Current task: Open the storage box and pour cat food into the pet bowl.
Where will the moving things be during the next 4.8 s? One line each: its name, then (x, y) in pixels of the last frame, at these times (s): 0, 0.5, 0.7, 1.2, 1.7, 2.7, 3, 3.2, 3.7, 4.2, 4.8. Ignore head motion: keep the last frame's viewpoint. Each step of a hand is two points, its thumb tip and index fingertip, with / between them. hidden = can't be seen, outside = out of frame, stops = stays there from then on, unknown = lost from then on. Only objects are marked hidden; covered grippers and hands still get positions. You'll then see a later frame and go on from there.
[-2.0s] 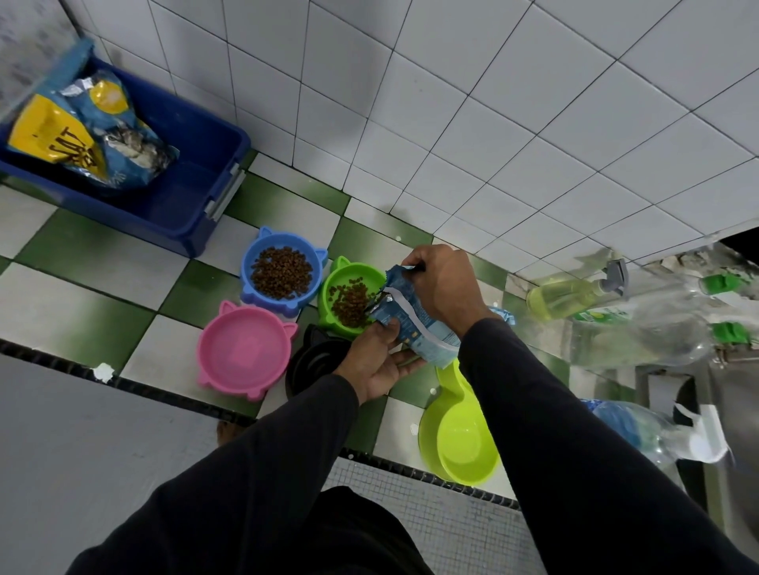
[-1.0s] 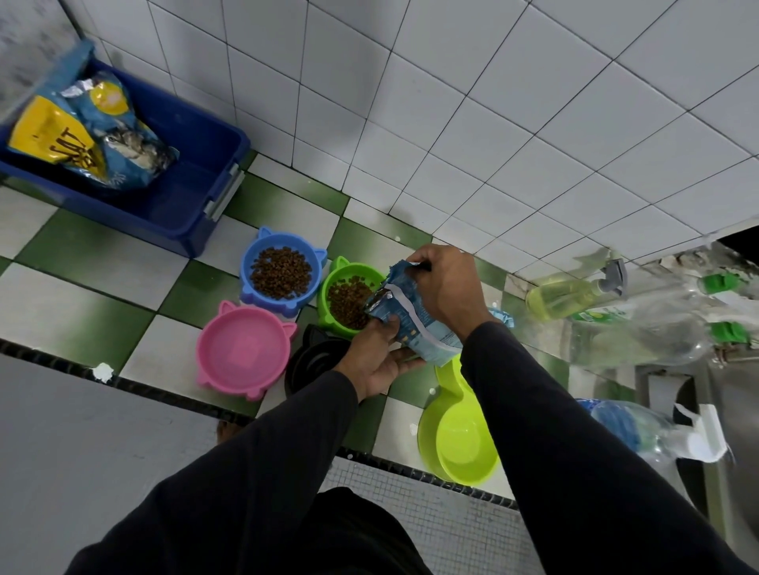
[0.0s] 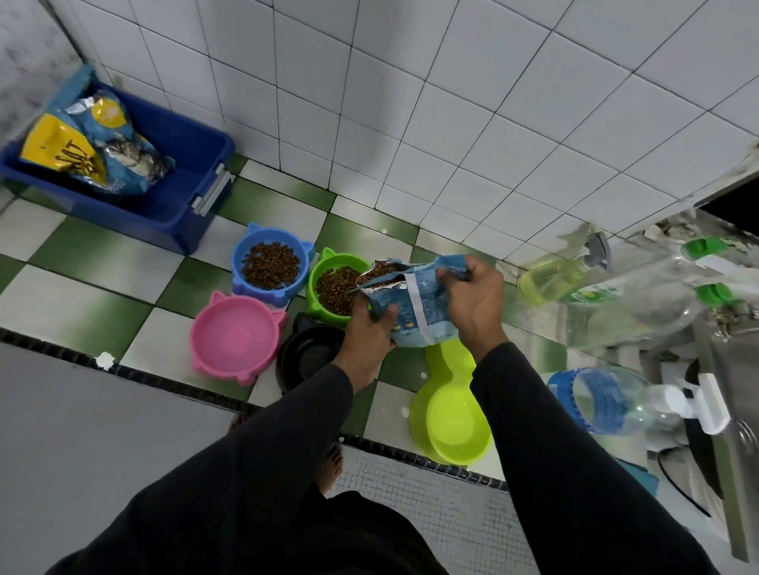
blue cat food bag with white stripe: (412, 303) (410, 330) (405, 343) (391, 380) (376, 402) (359, 398) (356, 394) stops
left hand: (397, 308)/(385, 289) (391, 346)/(380, 315) (385, 355)/(371, 319) (372, 390)/(363, 356) (358, 409)/(357, 384) (349, 403)/(360, 389) stops
right hand: (438, 270)/(437, 264) (443, 302)/(446, 297) (439, 316)/(441, 312) (428, 353)/(427, 351) (407, 372)/(401, 377) (367, 360)/(354, 348) (361, 355)/(347, 344) (359, 352)/(344, 342) (354, 344)/(346, 333) stops

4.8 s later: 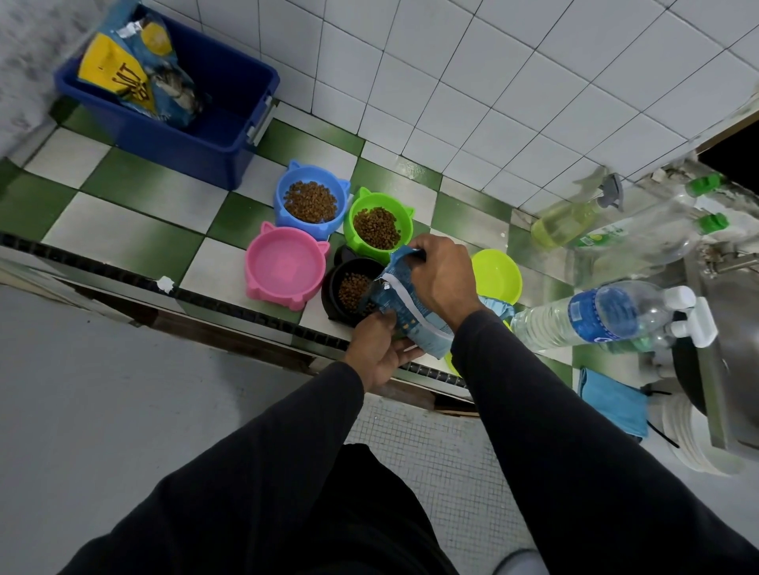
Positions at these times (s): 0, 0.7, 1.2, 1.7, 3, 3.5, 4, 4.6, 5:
blue cat food bag with white stripe: (407, 303) (414, 307) (420, 305) (423, 300) (340, 260) (329, 263) (319, 261) (317, 262) (324, 265)
left hand: (397, 314)/(408, 310) (396, 310)/(408, 311) (399, 305)/(408, 302) (393, 296)/(394, 283) (330, 274)/(330, 260) (322, 276)/(333, 267) (317, 278)/(328, 266) (320, 274)/(334, 268) (321, 277)/(334, 272)
right hand: (410, 255)/(405, 249) (416, 258)/(410, 251) (432, 262)/(427, 261) (452, 268)/(452, 262) (349, 213)/(339, 214) (316, 212)/(309, 210) (300, 209)/(297, 204) (300, 212)/(298, 208) (307, 212)/(306, 204)

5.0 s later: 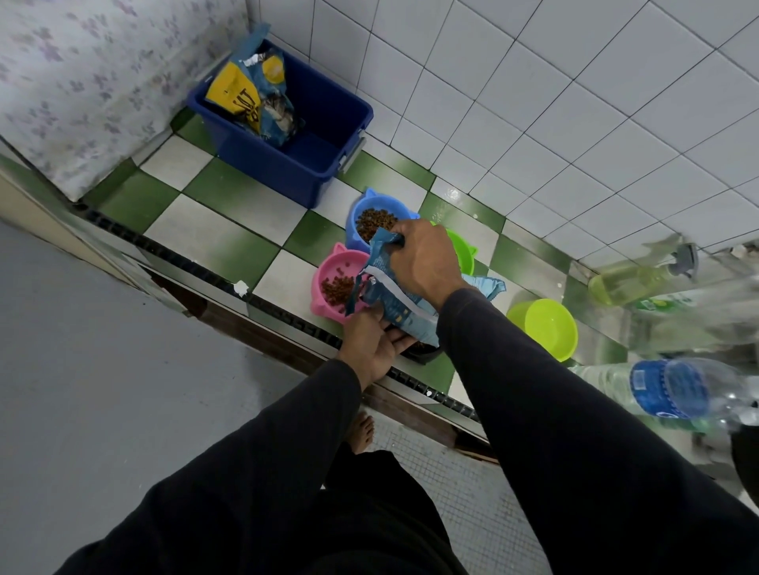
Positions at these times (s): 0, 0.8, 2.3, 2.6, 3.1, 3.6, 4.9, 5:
blue cat food bag with white stripe: (393, 294) (399, 294) (446, 294) (464, 282) (487, 251) (501, 229) (383, 139) (368, 123)
left hand: (385, 305)/(397, 301) (390, 299)/(402, 297) (410, 285)/(418, 275) (437, 267)/(441, 242) (469, 226)/(461, 213) (478, 187)/(471, 192) (356, 68)/(344, 77) (340, 51)/(330, 56)
right hand: (389, 244)/(388, 236) (400, 244)/(398, 239) (479, 271)/(487, 269) (492, 273)/(498, 265) (524, 240)/(526, 232) (548, 218)/(554, 212) (415, 134)/(412, 128) (398, 120)/(396, 113)

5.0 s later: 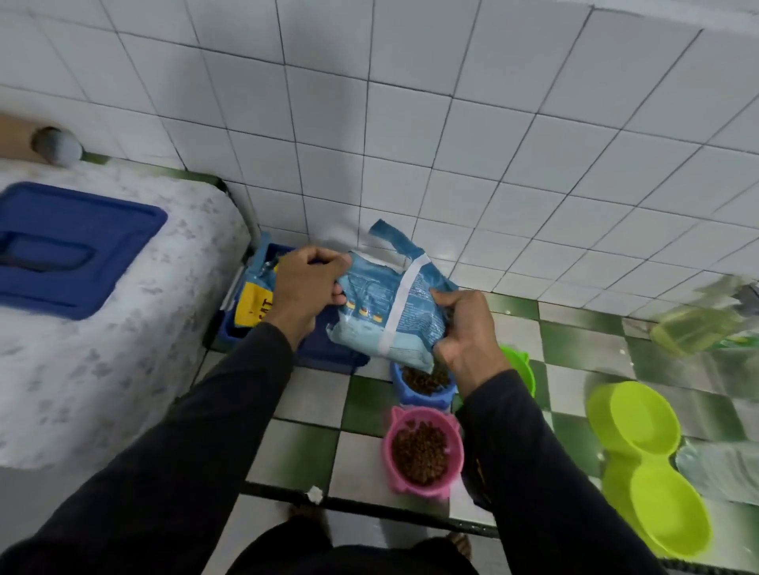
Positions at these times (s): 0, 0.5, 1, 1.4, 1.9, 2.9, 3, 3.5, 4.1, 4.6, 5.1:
blue cat food bag with white stripe: (391, 305) (352, 279) (339, 311) (339, 313) (335, 308) (326, 302) stops
blue storage box lid with handle: (65, 249) (65, 249) (65, 249) (65, 249) (65, 249) (65, 249) (65, 249) (65, 249) (60, 250) (68, 256) (165, 257)
left hand: (347, 257)/(340, 264) (322, 228)/(318, 223) (340, 257)/(343, 255) (322, 265)/(331, 250) (303, 288)/(315, 276) (277, 306)/(267, 272) (257, 309)/(246, 274) (72, 286)/(55, 255) outside (5, 237)/outside (106, 234)/(94, 205)
right hand: (422, 301)/(414, 285) (366, 293)/(365, 275) (330, 315)/(333, 307) (332, 314)/(334, 305) (335, 320)/(359, 289) (303, 316)/(328, 265) (290, 313)/(314, 262) (130, 298)/(166, 256) (40, 251)/(96, 210) (57, 250)/(107, 216) (191, 242)/(212, 218)

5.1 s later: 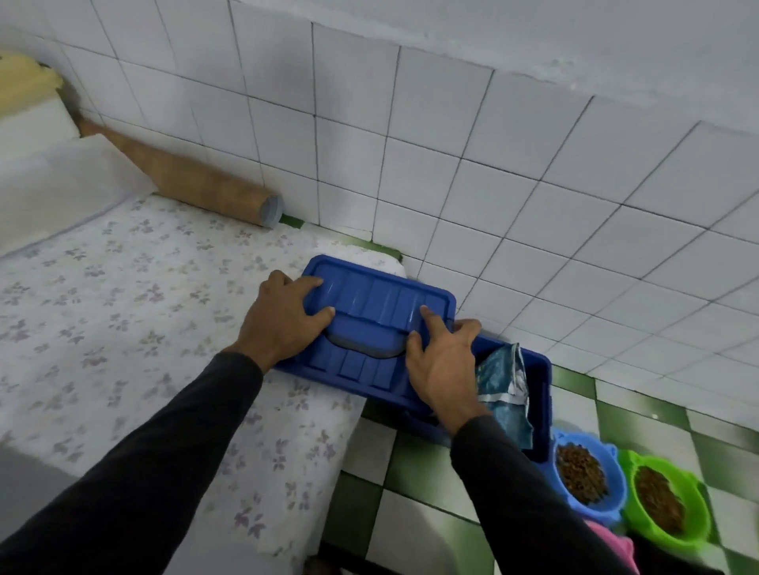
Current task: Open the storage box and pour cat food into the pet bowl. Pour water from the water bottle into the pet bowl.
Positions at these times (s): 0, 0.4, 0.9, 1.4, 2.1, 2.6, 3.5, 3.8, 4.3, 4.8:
blue storage box lid with handle: (368, 332) (451, 359) (476, 388) stops
left hand: (331, 309)/(316, 276) (414, 327)/(403, 298) (413, 361)/(419, 336) (418, 361)/(418, 357) (423, 361)/(423, 339) (421, 359)/(421, 337) (423, 367)/(424, 353) (445, 373)/(430, 348) (455, 397)/(444, 363) (500, 440)/(487, 405)
right hand: (415, 330)/(428, 305) (505, 364)/(518, 340) (532, 397)/(542, 378) (534, 412)/(545, 381) (545, 420)/(545, 387) (551, 417)/(554, 376) (544, 408)/(546, 392) (533, 420)/(544, 388) (531, 417)/(547, 388) (582, 469)/(590, 452)

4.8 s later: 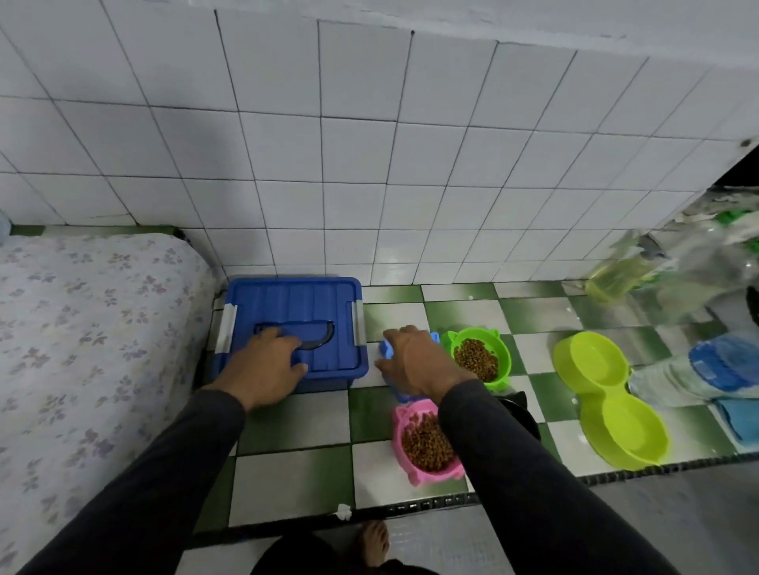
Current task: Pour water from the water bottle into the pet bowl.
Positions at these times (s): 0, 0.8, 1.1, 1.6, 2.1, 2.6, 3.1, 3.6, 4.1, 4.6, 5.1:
clear water bottle with blue label: (706, 370) (706, 370) (706, 370) (706, 370) (706, 370) (712, 370) (725, 369) stops
left hand: (307, 365)/(298, 339) (436, 403)/(437, 382) (502, 417)/(503, 390) (650, 436)/(643, 402) (721, 418)/(703, 367) (732, 393)/(720, 323) (747, 397)/(729, 343) (756, 393)/(728, 346) (748, 393)/(728, 345) (755, 394)/(725, 347) (757, 395)/(725, 347)
right hand: (377, 359)/(388, 343) (533, 443)/(551, 433) (595, 459)/(618, 449) (752, 492)/outside outside outside outside outside outside outside outside

